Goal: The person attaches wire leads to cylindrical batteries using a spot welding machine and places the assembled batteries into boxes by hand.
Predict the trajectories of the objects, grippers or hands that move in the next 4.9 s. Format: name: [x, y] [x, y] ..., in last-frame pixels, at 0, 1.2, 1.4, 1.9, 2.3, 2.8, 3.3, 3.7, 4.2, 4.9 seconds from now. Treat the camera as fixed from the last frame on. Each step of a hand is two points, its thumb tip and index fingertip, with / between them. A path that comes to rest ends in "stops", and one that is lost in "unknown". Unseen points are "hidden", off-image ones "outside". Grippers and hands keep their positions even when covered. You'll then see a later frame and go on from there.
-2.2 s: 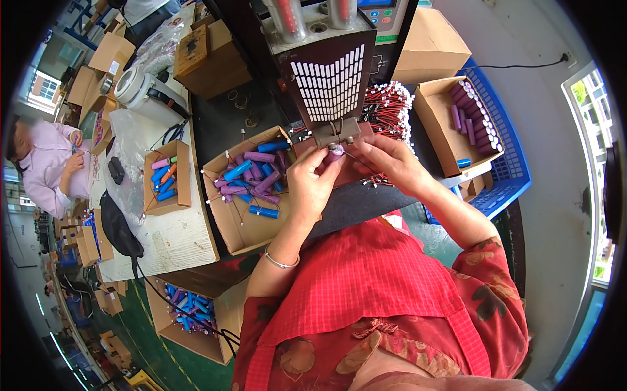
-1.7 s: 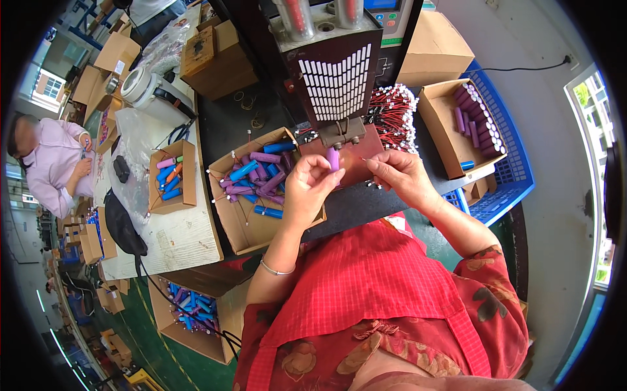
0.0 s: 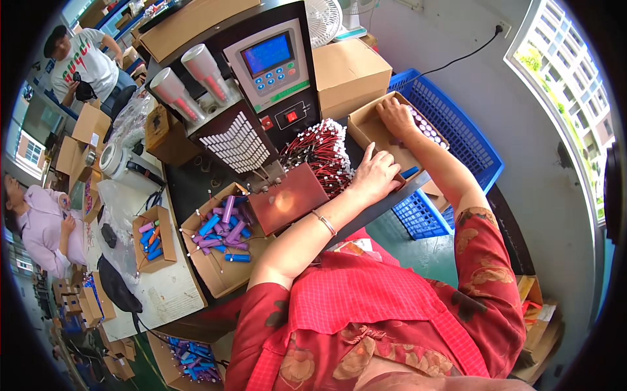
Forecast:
bunch of purple batteries: hidden [357, 214] [344, 233] [286, 225] [283, 226] [277, 205] [266, 211] [266, 223] [257, 218] [271, 207]
red and black wire lead: hidden hidden hidden [356, 199] [310, 214] [292, 192] [295, 187] [304, 233] [301, 223] [295, 197]
left hand: [397, 184]/[397, 169] [368, 221]/[370, 206] [356, 236]/[358, 225] [300, 226]/[294, 208] [302, 226]/[298, 211] [286, 205]/[278, 191] [279, 207]/[271, 198] [273, 216]/[273, 207] [266, 212]/[268, 202] [285, 203]/[277, 194]
right hand: [383, 112]/[383, 109] [334, 133]/[326, 132] [327, 137]/[330, 135] [360, 199]/[359, 204] [316, 220]/[310, 214] [296, 193]/[295, 197] [296, 190]/[295, 195] [300, 243]/[287, 222] [315, 224]/[312, 216] [301, 201]/[301, 201]

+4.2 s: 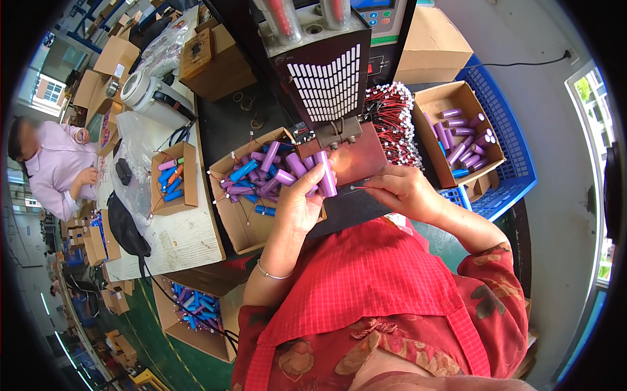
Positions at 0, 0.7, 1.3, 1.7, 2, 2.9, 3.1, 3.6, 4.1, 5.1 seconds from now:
bunch of purple batteries: [305, 173] [323, 163] [323, 160] [228, 191] [270, 181] [313, 164] [317, 165] [336, 160] [333, 160] [330, 159]
red and black wire lead: [356, 189] [353, 158] [354, 152] hidden hidden hidden hidden hidden hidden hidden
red and black wire lead: hidden hidden hidden hidden hidden [406, 94] [396, 111] [355, 152] [352, 152] [348, 152]
left hand: [318, 168]/[320, 157] [340, 162]/[333, 151] [342, 156]/[333, 146] [247, 172]/[236, 162] [279, 171]/[275, 155] [332, 162]/[329, 151] [334, 163]/[329, 152] [344, 161]/[339, 146] [339, 161]/[334, 147] [336, 161]/[331, 149]
right hand: [371, 193]/[369, 184] [360, 165]/[359, 164] [363, 161]/[360, 156] [404, 98]/[401, 92] [400, 91]/[394, 90] [406, 112]/[403, 96] [400, 112]/[398, 117] [360, 155]/[361, 163] [357, 157]/[356, 155] [348, 155]/[345, 162]

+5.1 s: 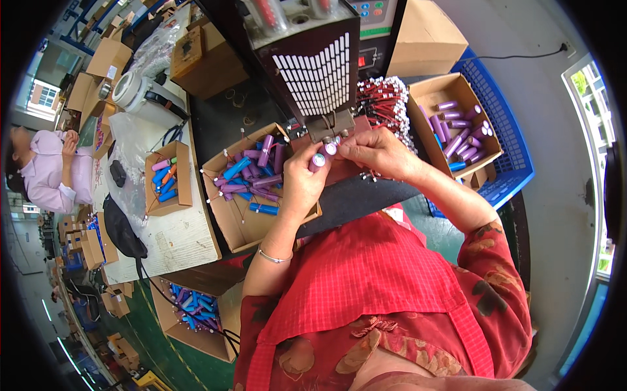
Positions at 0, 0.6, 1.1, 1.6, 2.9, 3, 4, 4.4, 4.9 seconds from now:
bunch of purple batteries: [324, 154] [325, 169] [295, 189] [310, 176] [329, 149] [330, 149] [318, 154] [322, 156] [304, 161]
red and black wire lead: [342, 147] [352, 162] hidden hidden hidden hidden hidden hidden hidden
red and black wire lead: hidden hidden [370, 144] [381, 134] [351, 136] [353, 134] [350, 145] [354, 155] [342, 152]
left hand: [330, 156]/[325, 144] [330, 171]/[325, 150] [315, 187]/[308, 171] [331, 173]/[332, 170] [339, 153]/[335, 141] [338, 152]/[335, 141] [332, 156]/[325, 141] [333, 154]/[330, 139] [321, 154]/[315, 140]
right hand: [343, 150]/[340, 157] [368, 149]/[365, 144] [388, 120]/[377, 116] [396, 127]/[386, 126] [350, 146]/[350, 149] [350, 146]/[349, 149] [359, 148]/[356, 158] [353, 144]/[349, 158] [362, 143]/[360, 155]

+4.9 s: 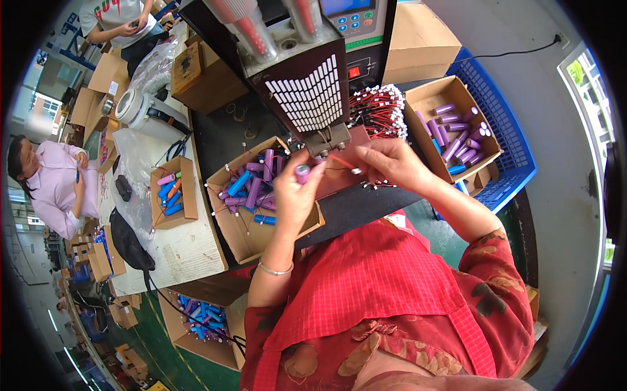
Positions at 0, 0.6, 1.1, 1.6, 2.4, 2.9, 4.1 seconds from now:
bunch of purple batteries: [305, 172] [282, 175] [321, 191] [334, 182] [334, 156] [328, 170] [330, 159]
red and black wire lead: hidden hidden [404, 140] [386, 186] [349, 148] [357, 177] [346, 151]
left hand: [321, 165]/[315, 152] [294, 180]/[285, 169] [336, 198]/[332, 181] [347, 182]/[340, 167] [338, 164]/[336, 148] [339, 175]/[334, 159] [332, 164]/[329, 155]
right hand: [361, 153]/[360, 164] [400, 95]/[398, 94] [414, 144]/[413, 150] [391, 197]/[388, 181] [350, 154]/[348, 159] [368, 182]/[364, 183] [358, 165]/[352, 154]

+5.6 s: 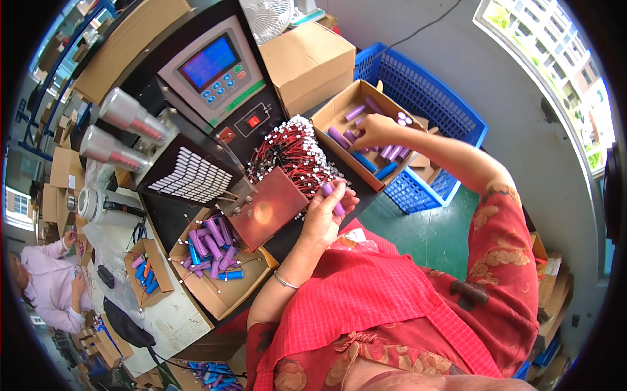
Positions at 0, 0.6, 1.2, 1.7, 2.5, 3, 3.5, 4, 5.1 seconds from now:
bunch of purple batteries: [332, 198] [349, 203] [334, 210] [335, 236] [264, 239] [254, 212] [255, 213] [255, 215] [249, 223]
red and black wire lead: hidden hidden hidden hidden [298, 225] [272, 195] [268, 190] [268, 195] [272, 208]
left hand: [339, 187]/[342, 183] [351, 192]/[354, 181] [336, 202]/[339, 191] [347, 233]/[347, 223] [278, 233]/[272, 223] [266, 210]/[252, 204] [265, 210]/[252, 202] [266, 210]/[252, 203] [263, 221]/[252, 210]
right hand: [356, 149]/[365, 140] [354, 145]/[350, 139] [337, 174]/[333, 165] [320, 134]/[323, 134] [310, 241]/[304, 231] [275, 200]/[276, 203] [271, 199]/[272, 201] [271, 201]/[272, 202] [279, 206]/[281, 208]

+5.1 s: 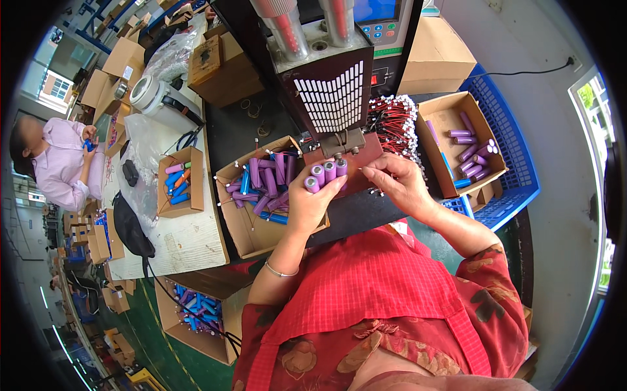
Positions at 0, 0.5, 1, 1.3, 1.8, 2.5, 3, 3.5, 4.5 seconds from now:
bunch of purple batteries: [325, 174] [328, 170] [245, 187] [278, 195] [319, 202] [267, 212] [281, 207] [323, 175] [309, 176]
red and black wire lead: [359, 170] [356, 157] hidden hidden hidden hidden hidden hidden hidden
red and black wire lead: hidden hidden hidden hidden [421, 146] [279, 196] [326, 208] [364, 174] [346, 169]
left hand: [342, 178]/[333, 163] [342, 167]/[332, 164] [261, 177]/[248, 167] [282, 190]/[280, 172] [336, 200]/[333, 187] [263, 200]/[265, 195] [287, 198]/[292, 186] [337, 176]/[332, 163] [322, 172]/[313, 161]
right hand: [368, 171]/[367, 173] [356, 156]/[354, 170] [407, 119]/[404, 112] [409, 110]/[412, 109] [425, 149]/[426, 142] [283, 186]/[285, 183] [342, 220]/[338, 210] [370, 183]/[365, 182] [369, 168]/[364, 164]

